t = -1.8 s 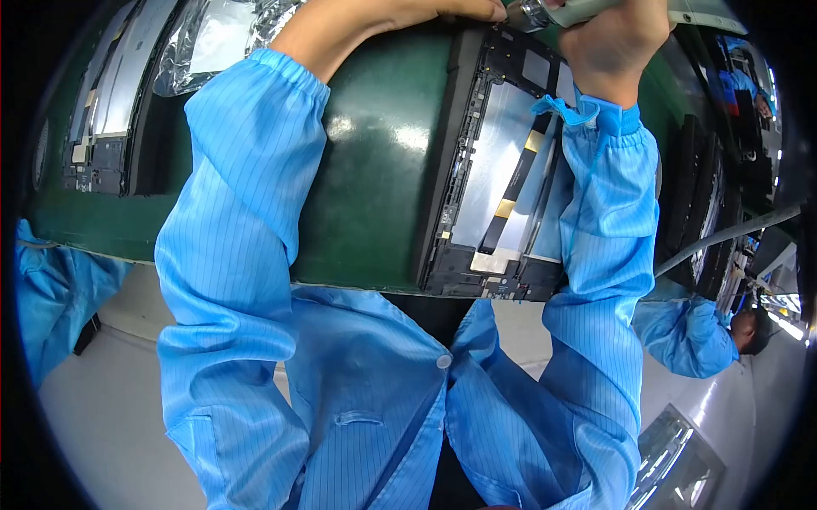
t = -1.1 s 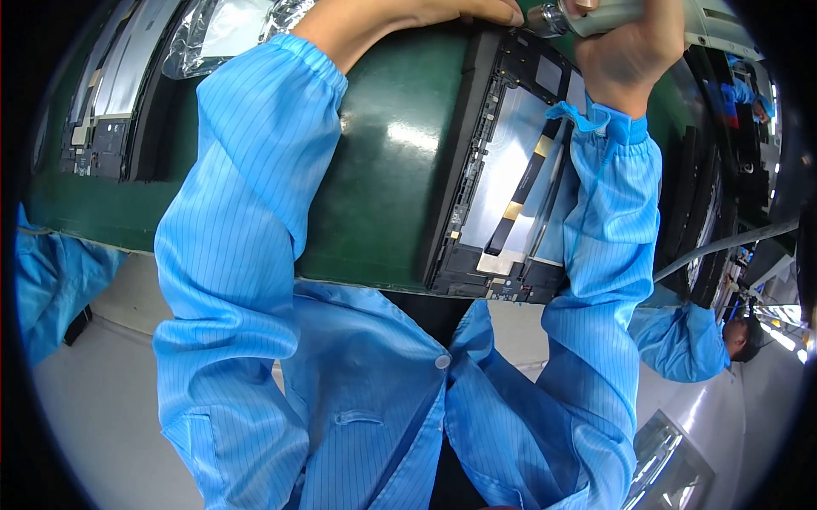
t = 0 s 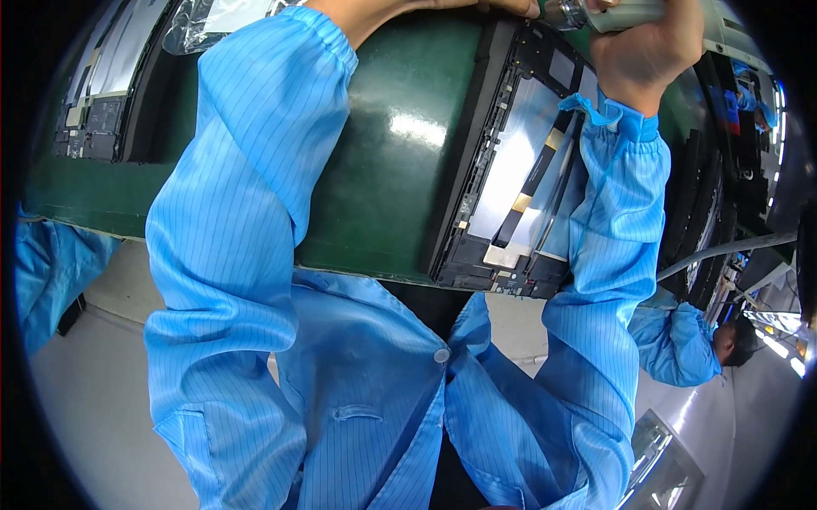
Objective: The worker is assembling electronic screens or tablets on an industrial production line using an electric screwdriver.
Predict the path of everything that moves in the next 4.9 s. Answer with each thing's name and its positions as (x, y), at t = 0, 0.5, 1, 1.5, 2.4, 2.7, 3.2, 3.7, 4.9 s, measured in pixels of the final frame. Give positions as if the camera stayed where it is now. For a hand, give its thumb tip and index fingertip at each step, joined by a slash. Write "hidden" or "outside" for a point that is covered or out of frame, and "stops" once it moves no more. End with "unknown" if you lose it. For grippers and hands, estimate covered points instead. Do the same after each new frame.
electric screwdriver: (638, 15) (635, 17) (621, 17) (640, 9) (743, 179) (740, 176) (739, 181) (734, 170) (728, 154)
tablet screen assembly: (527, 158) (528, 158) (524, 163) (514, 156) (473, 127) (497, 144) (573, 159) hidden hidden
tablet screen assembly: (108, 64) (108, 64) (108, 64) (108, 64) (108, 64) (108, 64) (108, 64) hidden (142, 7)
left hand: (533, 8)/(530, 5) (534, 12)/(531, 8) (532, 12)/(528, 5) outside (580, 87)/(549, 26) (501, 130)/(379, 93) (583, 159)/(517, 107) unknown

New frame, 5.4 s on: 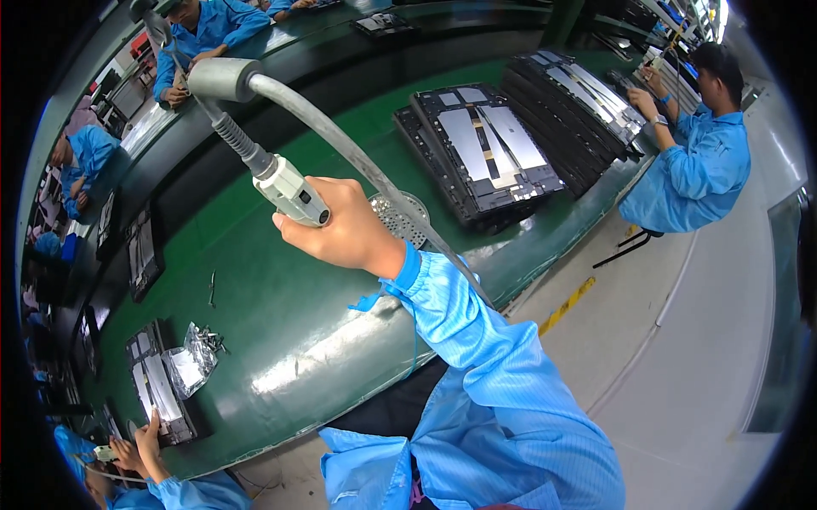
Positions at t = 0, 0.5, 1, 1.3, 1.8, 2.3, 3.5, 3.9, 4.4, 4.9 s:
electric screwdriver: (294, 194) (320, 173) (324, 175) (321, 175) (349, 149) (393, 147) (398, 157) (393, 160) (396, 153) (253, 198)
tablet screen assembly: (157, 382) (153, 381) (279, 329) (304, 319) stops
small flex cable: (207, 285) (207, 285) (207, 285) (207, 285) (218, 274) (205, 266) (219, 275) (220, 274) (236, 272) (247, 263)
left hand: (152, 412)/(153, 426) (136, 415)/(138, 409) (271, 363)/(255, 343) (301, 359)/(271, 344) (227, 280)/(213, 279) (203, 274)/(206, 263) (219, 282)/(217, 274) (219, 282)/(218, 272) (229, 280)/(230, 271) (238, 269)/(242, 262)
right hand: (280, 222)/(296, 216) (287, 209)/(295, 207) (291, 201)/(294, 203) (288, 203)/(291, 205) (313, 177)/(314, 163) (365, 180)/(346, 153) (369, 181)/(364, 185) (363, 186)/(361, 190) (367, 180)/(348, 159) (229, 212)/(210, 190)

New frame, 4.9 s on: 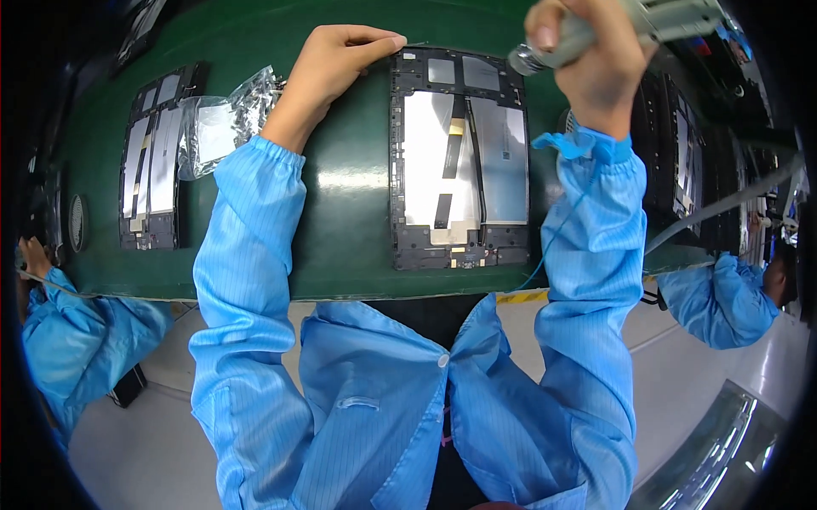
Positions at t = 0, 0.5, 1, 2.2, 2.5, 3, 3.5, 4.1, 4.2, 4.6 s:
electric screwdriver: (619, 25) (479, 0) outside (576, 25) (617, 70) (575, 4) outside outside (468, 0) (462, 2)
small flex cable: (414, 45) (417, 49) (398, 43) hidden hidden (383, 44) (409, 46) hidden hidden hidden
left hand: (397, 42)/(397, 41) (401, 49)/(398, 47) (398, 41)/(395, 32) (470, 51)/(480, 37) (574, 125)/(589, 121) (367, 46)/(365, 46) (399, 46)/(398, 44) stops
right hand: outside outside outside (517, 2)/outside (588, 103)/(582, 61) (529, 8)/outside outside outside outside outside

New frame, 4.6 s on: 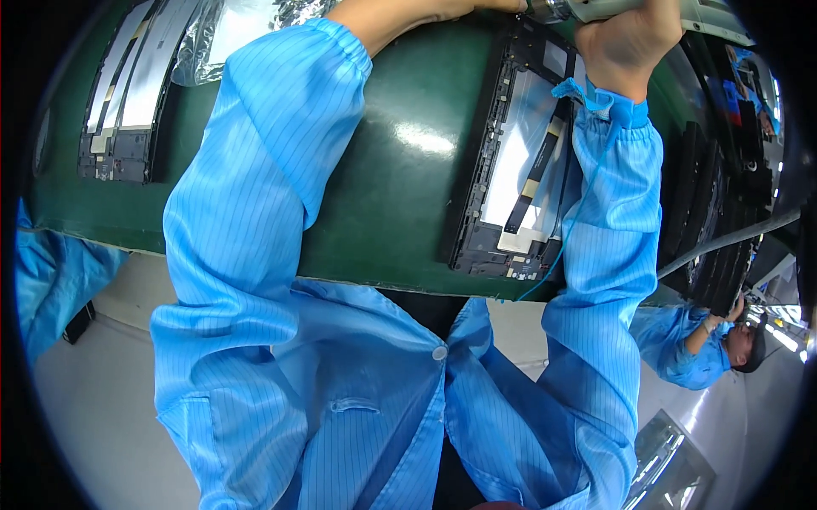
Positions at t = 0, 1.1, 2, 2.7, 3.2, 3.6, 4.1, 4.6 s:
electric screwdriver: (625, 9) (698, 15) (750, 186) (738, 195) (741, 189) (736, 181) (737, 181) (742, 179)
tablet screen assembly: (130, 79) (130, 79) (130, 79) (142, 62) (150, 52) (160, 55) (171, 50) hidden
left hand: (522, 3)/(514, 1) (541, 137)/(442, 92) unknown
right hand: outside outside (722, 160)/(728, 135) (701, 160)/(707, 136) (705, 163)/(710, 134) (705, 163)/(707, 130) (702, 163)/(706, 130) (709, 163)/(711, 132)

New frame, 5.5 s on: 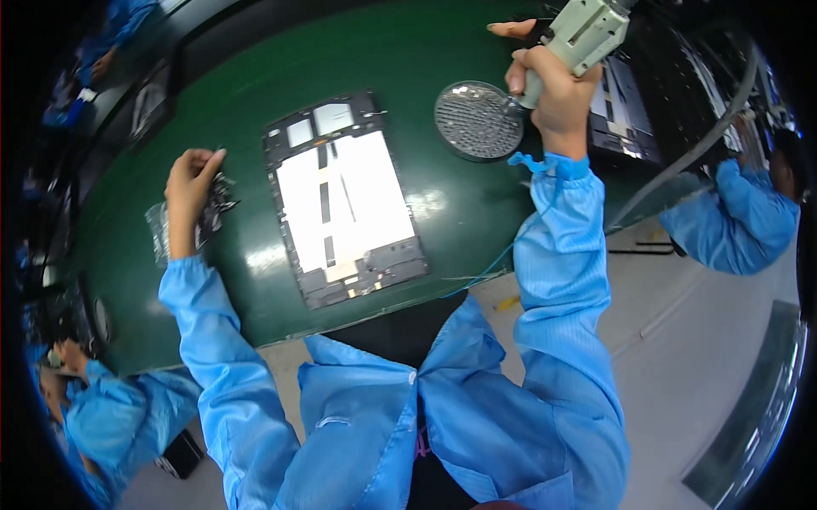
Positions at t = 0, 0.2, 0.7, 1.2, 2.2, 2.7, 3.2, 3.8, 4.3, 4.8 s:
electric screwdriver: (581, 36) (573, 45) (547, 49) (544, 52) outside (261, 79) (263, 102) (272, 98) hidden hidden
small flex cable: hidden (210, 151) (171, 168) (153, 166) (276, 110) (293, 114) (282, 118) hidden hidden hidden
left hand: (219, 154)/(210, 157) (211, 154)/(204, 159) (168, 175)/(166, 170) (152, 176)/(148, 165) (259, 118)/(262, 113) (281, 122)/(282, 115) (273, 120)/(280, 118) stops
right hand: (522, 52)/(509, 31) (518, 59)/(504, 41) (497, 61)/(489, 51) (493, 64)/(478, 36) (422, 6)/(414, 22) (234, 63)/(215, 56) (233, 64)/(219, 58) (232, 65)/(222, 58) (229, 66)/(222, 69) (223, 66)/(221, 77)

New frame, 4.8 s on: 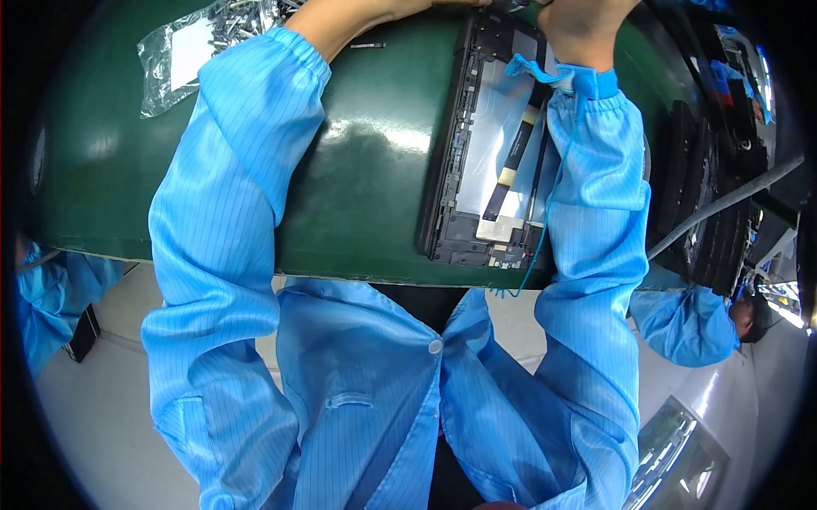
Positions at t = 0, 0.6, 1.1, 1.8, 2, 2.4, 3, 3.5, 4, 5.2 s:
electric screwdriver: hidden (745, 98) (727, 164) (699, 94) (677, 111) (729, 176) (725, 186) (708, 173) (731, 200) (715, 183)
tablet screen assembly: (493, 143) (493, 143) (540, 144) outside outside outside stops
tablet screen assembly: (707, 218) (707, 218) (707, 218) (707, 218) (707, 218) (711, 224) (737, 232) hidden (98, 131) (129, 110)
left hand: outside (513, 167)/(439, 123) (525, 156)/(444, 79) outside outside (696, 191)/(677, 154) (743, 167)/(733, 156) unknown
right hand: outside (692, 51)/(681, 43) (695, 139)/(699, 112) (686, 129)/(695, 120) (663, 134)/(678, 116) (711, 195)/(720, 192) (704, 218)/(712, 200) (683, 212)/(697, 172) (682, 178)/(685, 145) (676, 178)/(676, 143)

